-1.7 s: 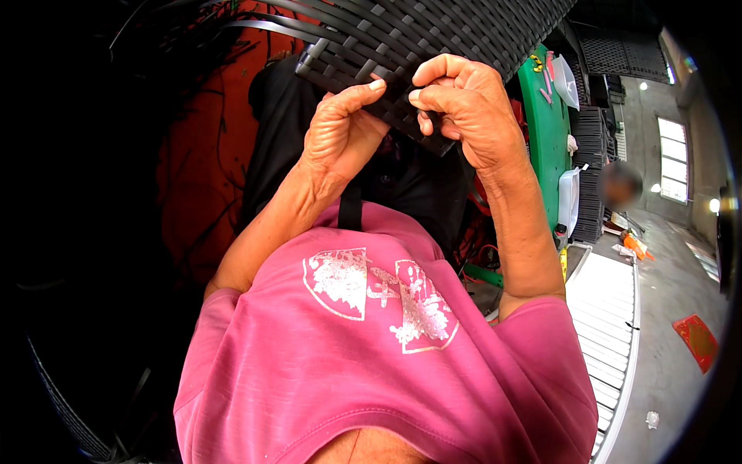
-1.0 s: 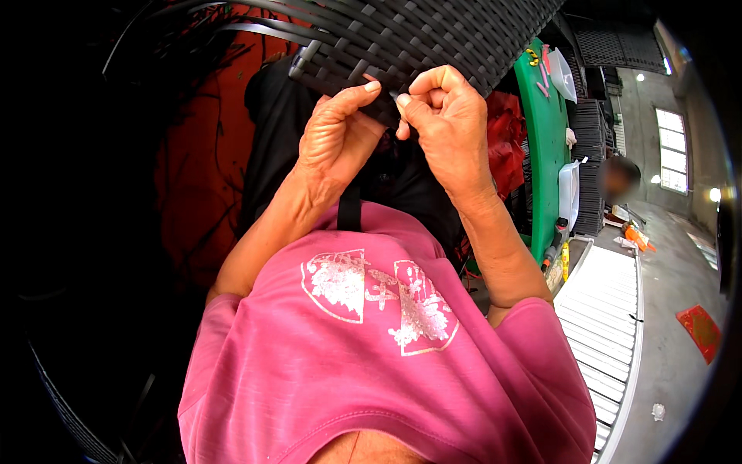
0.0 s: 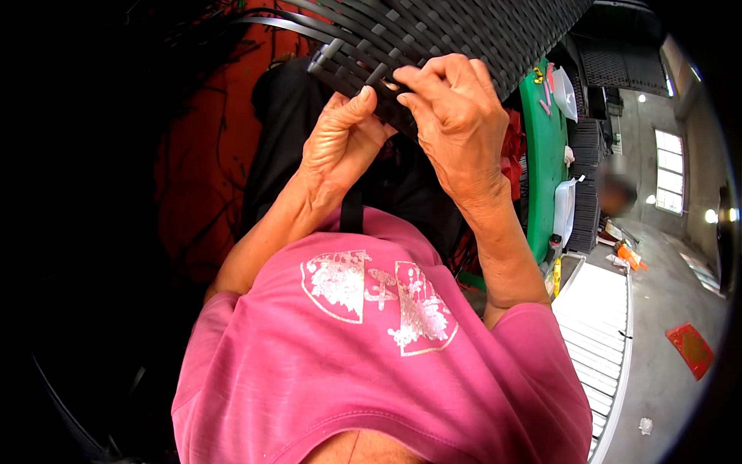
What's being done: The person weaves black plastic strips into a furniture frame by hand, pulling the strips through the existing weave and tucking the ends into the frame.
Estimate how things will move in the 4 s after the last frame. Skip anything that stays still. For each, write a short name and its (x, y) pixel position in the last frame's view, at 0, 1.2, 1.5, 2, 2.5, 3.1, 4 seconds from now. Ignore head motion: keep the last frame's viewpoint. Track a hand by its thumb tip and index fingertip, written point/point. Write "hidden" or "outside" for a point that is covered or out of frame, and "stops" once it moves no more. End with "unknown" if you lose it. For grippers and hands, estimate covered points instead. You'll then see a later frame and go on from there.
black woven furniture frame: (446, 35) (453, 36) (452, 38) (457, 20) (466, 7) outside outside
black plastic strip: (397, 89) (402, 104) (401, 102) (387, 81) (368, 65) (377, 59) (371, 56)
left hand: (369, 90)/(379, 64) (386, 102)/(378, 66) (385, 100)/(378, 63) (377, 94)/(373, 55) (340, 67)/(355, 51) (356, 62)/(358, 43) (357, 70)/(359, 43)
right hand: (415, 92)/(411, 78) (414, 103)/(425, 103) (416, 99)/(423, 94) (400, 77)/(408, 73) (376, 65)/(387, 73) (383, 66)/(387, 57) (375, 56)/(379, 50)

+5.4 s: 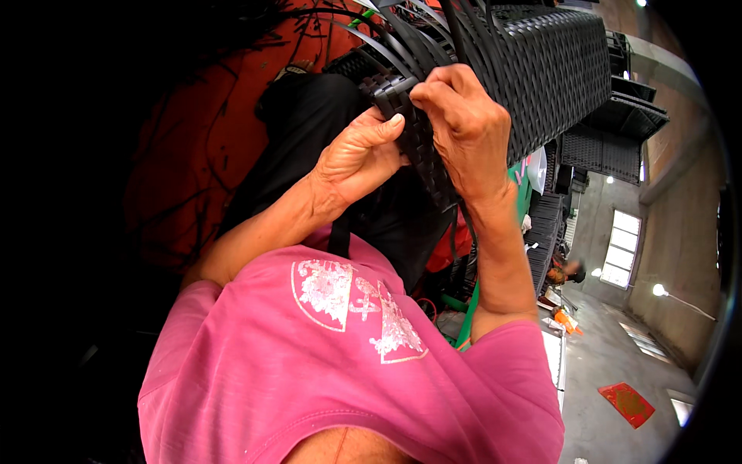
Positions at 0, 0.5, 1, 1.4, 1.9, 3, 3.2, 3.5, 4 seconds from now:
black woven furniture frame: (522, 79) (462, 117) (491, 139) (477, 108) (461, 110) (435, 129) (421, 127) (418, 125) (508, 118)
black plastic strip: (417, 90) (442, 76) hidden hidden hidden hidden hidden hidden hidden
left hand: (401, 114)/(415, 92) (407, 112)/(412, 99) (389, 100)/(409, 90) (403, 100)/(420, 88) (346, 56)/(349, 68) (347, 55)/(348, 48) (319, 33)/(325, 35) (332, 38)/(341, 38) (465, 128)/(449, 106)
right hand: (426, 95)/(422, 89) outside (602, 89)/(604, 75) (498, 161)/(481, 139) (481, 167)/(472, 146) (476, 165)/(467, 147) (473, 165)/(463, 148) (475, 165)/(464, 144) (512, 167)/(499, 149)

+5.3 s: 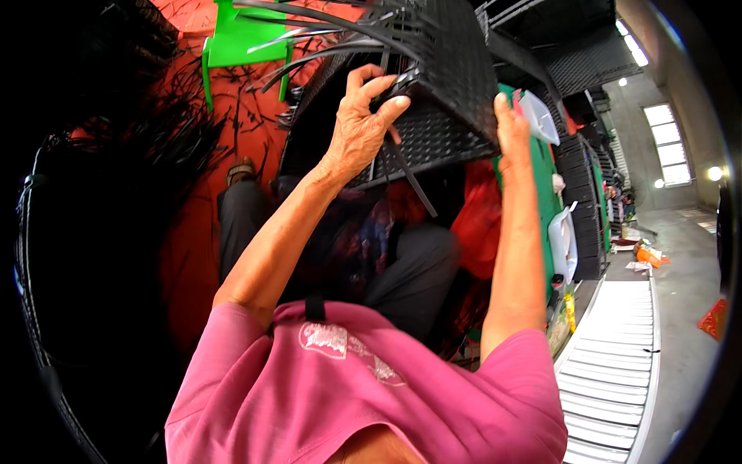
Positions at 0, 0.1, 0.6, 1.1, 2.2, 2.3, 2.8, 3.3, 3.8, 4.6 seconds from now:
black woven furniture frame: (431, 81) (427, 99) (369, 135) (349, 122) (417, 175) (424, 168) (415, 159) (399, 149) (393, 152) (407, 168)
dark floral cushion: (345, 232) (345, 232) (328, 240) (388, 229) hidden hidden hidden hidden hidden hidden
left hand: (406, 100)/(404, 83) (402, 116)/(398, 97) (337, 45)/(345, 41) outside (419, 293)/(438, 269) (419, 281)/(443, 263) (313, 304)/(341, 267) (443, 133)/(431, 135) (424, 144)/(418, 131) (444, 164)/(444, 161)
right hand: (496, 95)/(489, 118) (497, 100)/(489, 122) (364, 223)/(381, 228) (430, 230)/(431, 232) (500, 226)/(485, 208) (530, 218)/(518, 206) (457, 204)/(443, 184) (447, 220)/(436, 195) (456, 122)/(452, 113) (508, 138)/(501, 138)

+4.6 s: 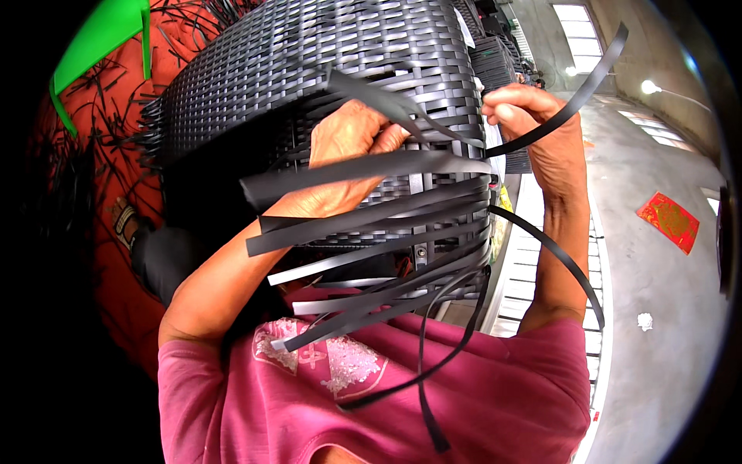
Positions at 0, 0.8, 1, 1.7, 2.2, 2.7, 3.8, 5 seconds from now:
left hand: (403, 130)/(400, 125) (387, 112)/(376, 102) (383, 106)/(381, 84) (340, 97)/(335, 101) (320, 43)/(308, 39) (401, 144)/(410, 140) (394, 121)/(413, 112) (210, 18)/outside
right hand: (497, 107)/(485, 102) (458, 123)/(452, 111) (453, 126)/(456, 113) (391, 105)/(391, 100) (415, 78)/(402, 71) (495, 109)/(479, 91) (481, 123)/(470, 114) (469, 145)/(467, 125)

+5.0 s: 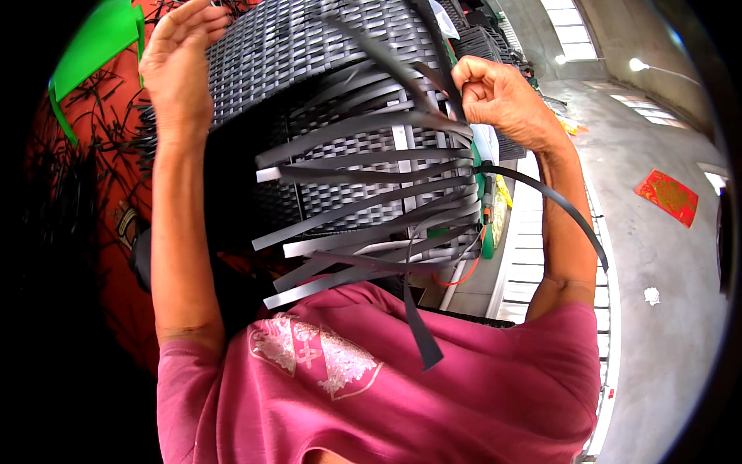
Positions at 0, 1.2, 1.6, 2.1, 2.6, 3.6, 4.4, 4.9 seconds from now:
black plastic strip: (438, 79) (454, 59) (510, 99) (476, 82) (476, 104) (465, 112) (462, 119) (446, 109)
left hand: (211, 15)/outside (436, 155)/(446, 145) (459, 98)/(471, 82) (483, 237)/(474, 190) (502, 239)/(497, 197) (500, 233)/(497, 197) (445, 139)/(444, 157) (435, 114)/(429, 116)
right hand: (453, 114)/(449, 96) (489, 76)/(477, 70) (541, 64)/(517, 47) (500, 92)/(503, 103) (497, 103)/(503, 111) (484, 110)/(495, 119) (468, 113)/(474, 121) (464, 108)/(471, 115)

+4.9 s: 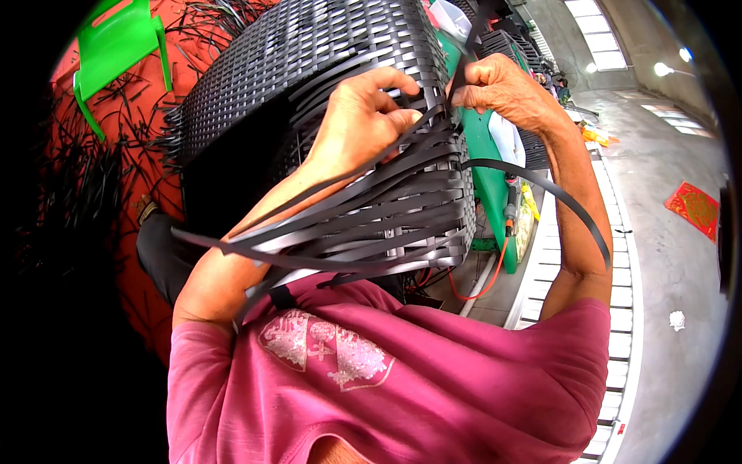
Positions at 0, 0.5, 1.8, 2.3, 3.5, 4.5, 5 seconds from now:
black plastic strip: (431, 102) (374, 91) hidden hidden hidden hidden hidden
black plastic strip: hidden hidden hidden hidden (436, 78) (425, 54) (446, 95)
left hand: (417, 108)/(412, 111) (298, 108)/(304, 113) (393, 120)/(379, 106) (390, 122)/(378, 122) outside/(415, 47) (414, 139)/(411, 124) (404, 121)/(416, 131)
right hand: (452, 101)/(462, 109) (474, 75)/(476, 53) (441, 104)/(461, 97) (380, 117)/(404, 102) (463, 77)/(441, 55) (470, 64)/(457, 64) (476, 83)/(490, 84)

